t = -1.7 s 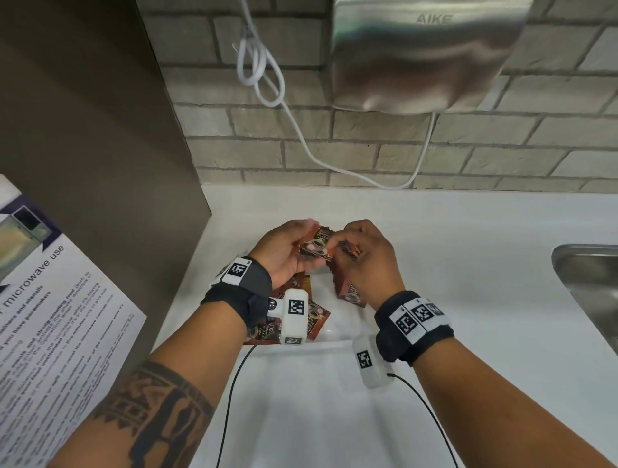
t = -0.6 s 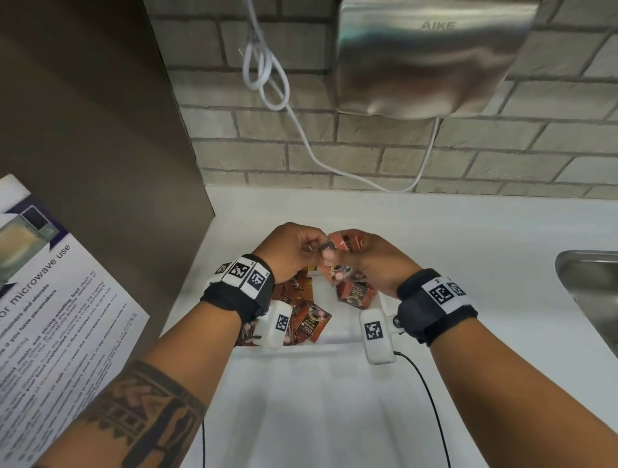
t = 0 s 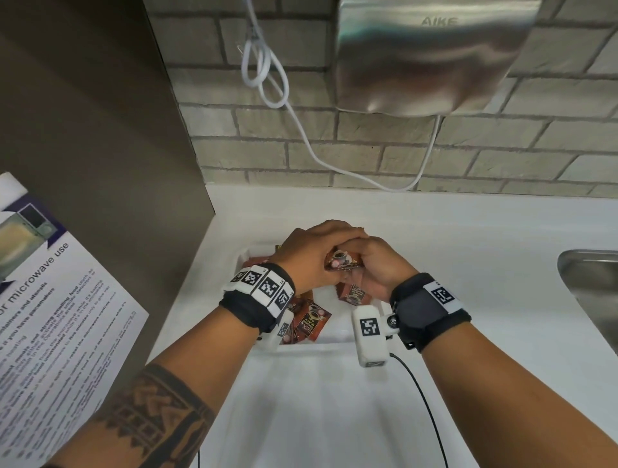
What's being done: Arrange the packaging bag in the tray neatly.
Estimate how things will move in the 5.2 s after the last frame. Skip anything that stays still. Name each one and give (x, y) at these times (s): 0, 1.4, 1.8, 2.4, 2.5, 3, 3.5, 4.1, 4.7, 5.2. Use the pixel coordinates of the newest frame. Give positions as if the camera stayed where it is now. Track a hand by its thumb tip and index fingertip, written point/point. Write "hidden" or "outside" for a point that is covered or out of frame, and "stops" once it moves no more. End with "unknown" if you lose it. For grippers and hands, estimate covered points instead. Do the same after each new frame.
bunch of orange coffee sachets: (342, 260) (330, 241) (313, 260) (348, 305) (349, 306) (345, 305) (341, 267) (319, 276) (351, 307) (350, 308)
left hand: (343, 275)/(362, 232) (356, 262)/(352, 244) (326, 276)/(325, 268) (345, 326)/(340, 315) (345, 327)/(340, 315) (344, 328)/(338, 315) (360, 286)/(355, 280) (324, 294)/(317, 295) (347, 321)/(345, 322) (346, 324)/(340, 328)
right hand: (335, 247)/(324, 241) (346, 238)/(347, 230) (365, 249)/(362, 250) (363, 292)/(359, 295) (362, 293)/(355, 290) (366, 286)/(364, 279) (352, 267)/(356, 262) (366, 282)/(364, 281) (371, 295)/(366, 288) (368, 297)/(367, 284)

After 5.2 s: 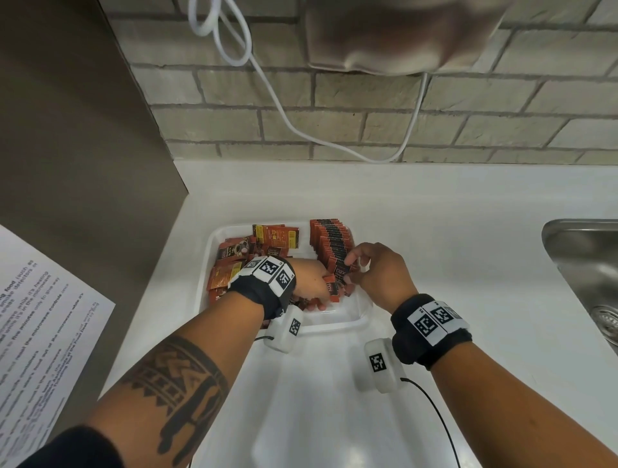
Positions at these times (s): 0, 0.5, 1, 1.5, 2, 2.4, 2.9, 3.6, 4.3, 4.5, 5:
bunch of orange coffee sachets: (331, 288) (322, 263) (301, 269) (338, 287) (336, 284) (330, 281) (325, 257) hidden hidden hidden hidden
left hand: (327, 304)/(322, 309) (333, 282)/(329, 280) (304, 290)/(291, 291) (341, 302)/(332, 306) (340, 305)/(331, 304) (326, 303)/(331, 304) (336, 285)/(329, 274) (329, 301)/(321, 305) (339, 305)/(336, 300) (338, 306)/(329, 304) (253, 257)/(257, 249)
right hand: (350, 276)/(349, 263) (338, 255)/(343, 251) (351, 261)/(347, 264) (350, 277)/(347, 272) (349, 282)/(347, 271) (346, 271)/(348, 263) (337, 250)/(338, 252) (350, 277)/(345, 279) (350, 283)/(347, 272) (351, 283)/(349, 271) (299, 266)/(296, 268)

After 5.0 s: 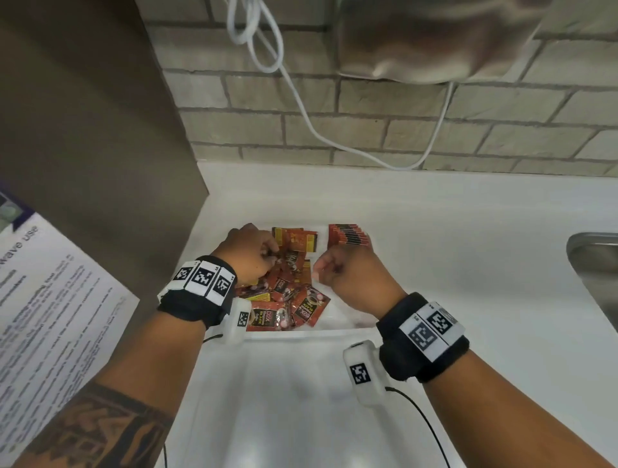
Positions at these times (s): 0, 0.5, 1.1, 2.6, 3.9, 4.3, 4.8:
bunch of orange coffee sachets: hidden (268, 258) (269, 258) (281, 218) (280, 226) (266, 223) (287, 230)
left hand: (273, 259)/(277, 252) (267, 274)/(268, 238) (268, 278)/(272, 239) (259, 190)/(295, 211) (272, 215)/(281, 200) (268, 209)/(268, 200) (294, 220)/(291, 209)
right hand: (320, 270)/(317, 272) (281, 267)/(283, 264) (274, 273)/(278, 257) (292, 208)/(289, 213) (283, 230)/(297, 211) (318, 214)/(318, 191) (316, 199)/(313, 189)

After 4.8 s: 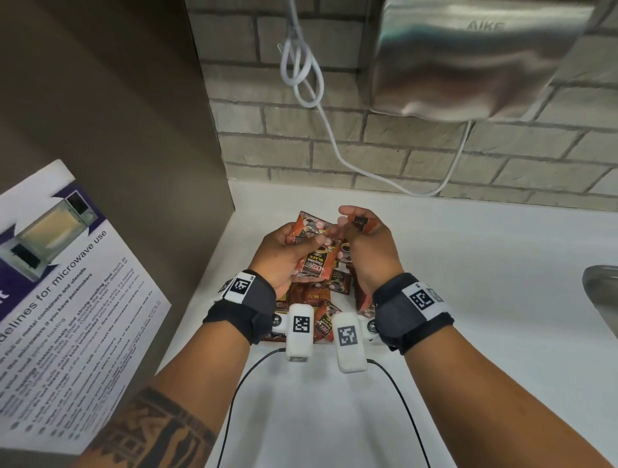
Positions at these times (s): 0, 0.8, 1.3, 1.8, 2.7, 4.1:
bunch of orange coffee sachets: (315, 247) (316, 239) (301, 228) (305, 219) (347, 247) (264, 251)
left hand: (322, 237)/(319, 228) (333, 256)/(325, 232) (298, 213)/(308, 215) (293, 218)/(306, 211) (354, 268)/(369, 211) (270, 234)/(278, 229)
right hand: (343, 220)/(341, 210) (319, 283)/(316, 270) (323, 246)/(326, 233) (319, 254)/(320, 232) (328, 234)/(319, 224) (297, 262)/(320, 265)

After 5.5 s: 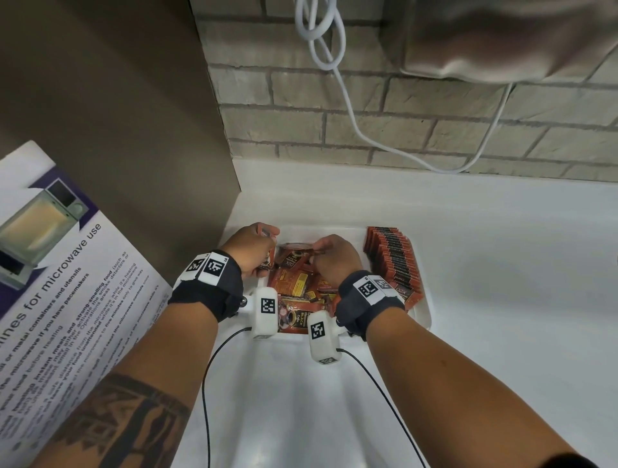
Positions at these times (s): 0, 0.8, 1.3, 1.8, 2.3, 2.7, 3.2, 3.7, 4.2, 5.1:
bunch of orange coffee sachets: (267, 253) (266, 254) (265, 253) (263, 250) (312, 222) (319, 213) (342, 272) (348, 265) (343, 259) (343, 216)
orange coffee sachet: hidden hidden hidden hidden hidden (346, 212) (352, 237) (352, 235) (352, 235) hidden
left hand: (270, 238)/(282, 232) (269, 242)/(282, 234) (269, 241)/(282, 235) (264, 235)/(276, 227) (339, 238)/(333, 217) (350, 235)/(343, 218) (355, 264)/(352, 270) (359, 258)/(358, 264) (357, 256)/(357, 259) (370, 232)/(364, 220)
right hand: (315, 259)/(312, 249) (327, 258)/(333, 244) (318, 262)/(316, 269) (329, 254)/(322, 256) (321, 216)/(325, 207) (356, 198)/(354, 199) (361, 220)/(359, 226) (361, 226)/(356, 222) (360, 218)/(355, 216) (361, 212)/(363, 210)

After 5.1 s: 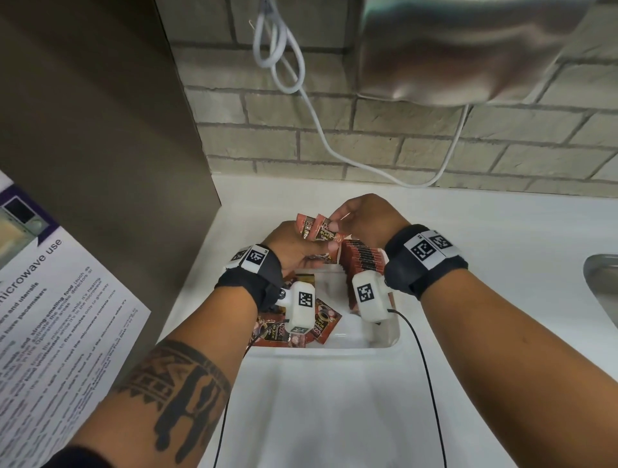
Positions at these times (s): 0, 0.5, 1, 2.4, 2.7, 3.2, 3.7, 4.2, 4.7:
bunch of orange coffee sachets: (313, 230) (304, 276) (315, 282) hidden (316, 286) (317, 285) (317, 277) (301, 243) (319, 288)
orange coffee sachet: hidden hidden hidden (332, 234) (326, 250) (324, 250) (327, 253) (327, 253) hidden
orange coffee sachet: hidden hidden hidden hidden hidden hidden hidden (330, 223) (326, 250)
left hand: (338, 245)/(334, 233) (317, 267)/(308, 279) (329, 271)/(320, 279) (314, 279)/(308, 287) (322, 285)/(324, 289) (325, 283)/(326, 289) (331, 279)/(327, 276) (316, 263)/(317, 257) (332, 281)/(329, 288)
right hand: (330, 225)/(332, 224) (340, 228)/(330, 231) (335, 237)/(332, 238) (338, 225)/(337, 224) (338, 235)/(335, 240) (335, 238)/(329, 241) (343, 235)/(333, 239) (341, 217)/(341, 216) (334, 245)/(342, 244)

